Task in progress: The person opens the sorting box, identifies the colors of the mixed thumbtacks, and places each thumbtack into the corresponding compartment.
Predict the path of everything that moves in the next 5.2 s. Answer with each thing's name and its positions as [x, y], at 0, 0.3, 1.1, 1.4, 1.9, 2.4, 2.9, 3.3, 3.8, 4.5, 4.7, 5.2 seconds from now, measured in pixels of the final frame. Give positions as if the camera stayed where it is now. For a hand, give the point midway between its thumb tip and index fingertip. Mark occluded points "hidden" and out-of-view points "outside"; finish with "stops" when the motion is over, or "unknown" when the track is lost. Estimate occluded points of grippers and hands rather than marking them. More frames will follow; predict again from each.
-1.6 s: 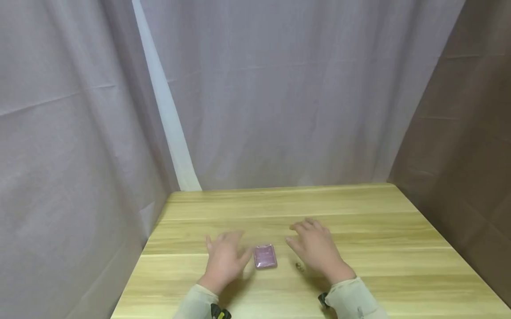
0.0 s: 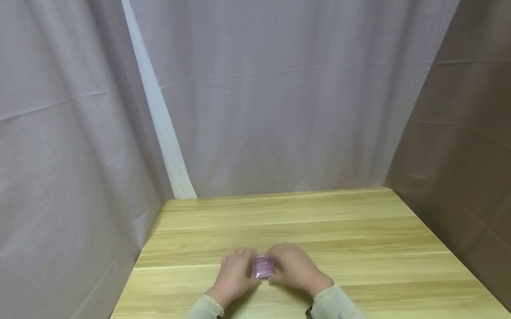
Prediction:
left hand: [267, 264] [268, 264] [268, 262] [268, 262] [269, 266] [268, 269] [269, 270] [264, 263] [238, 260] stops
right hand: [276, 266] [276, 266] [275, 260] [276, 253] [279, 248] [277, 245] [283, 240] [298, 242] [308, 264] [307, 272] [307, 272] [307, 267]

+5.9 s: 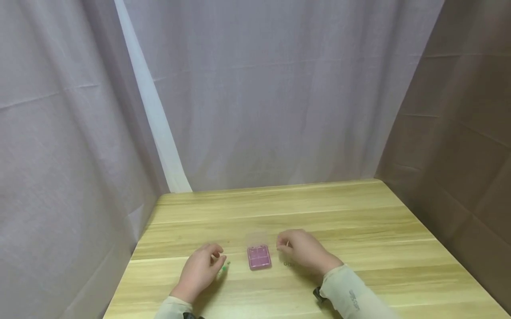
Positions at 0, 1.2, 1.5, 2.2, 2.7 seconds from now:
gold thumbtack: [279, 248] [265, 257] [266, 261] stops
right hand: [287, 247] [273, 254] [274, 251] [284, 252] unknown

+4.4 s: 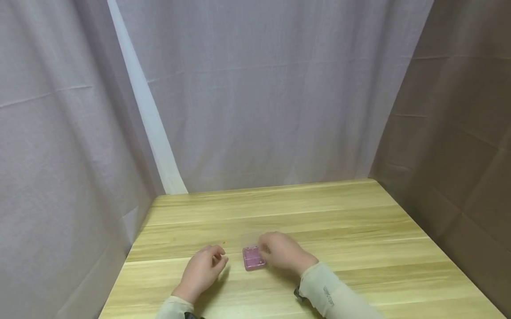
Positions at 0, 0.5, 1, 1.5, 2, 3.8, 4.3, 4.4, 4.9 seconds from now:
gold thumbtack: [259, 252] [257, 259] stops
gold thumbtack: hidden hidden hidden hidden hidden [278, 256] [272, 252] [269, 251] [259, 250]
right hand: [269, 252] [266, 257] [265, 256] [270, 254] [282, 257] [286, 257] [280, 252] [277, 251] [268, 252]

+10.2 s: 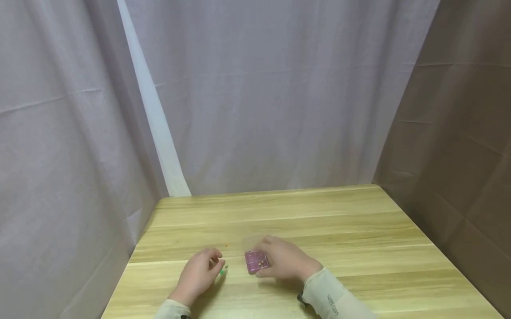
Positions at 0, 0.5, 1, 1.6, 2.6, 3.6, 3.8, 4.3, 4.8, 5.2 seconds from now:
green thumbtack: hidden hidden hidden [218, 269] [251, 262] [254, 266] stops
left hand: [232, 258] [230, 259] [228, 267] [227, 269] [261, 262] [249, 259] [243, 262] [237, 266] [238, 264] [241, 260]
right hand: [263, 260] [270, 258] [275, 256] [275, 256] [278, 256] stops

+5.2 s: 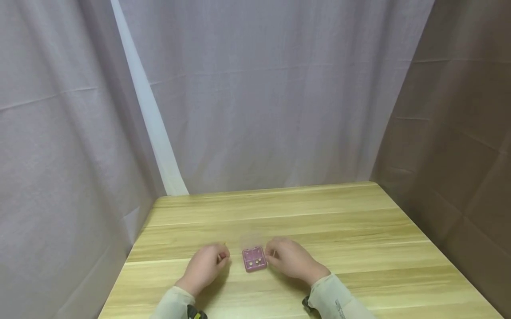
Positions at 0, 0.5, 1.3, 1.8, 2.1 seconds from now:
green thumbtack: [229, 256] [237, 258] [250, 261] [251, 266] [251, 266]
right hand: [275, 257] [276, 255] [279, 254] [283, 252] [285, 246]

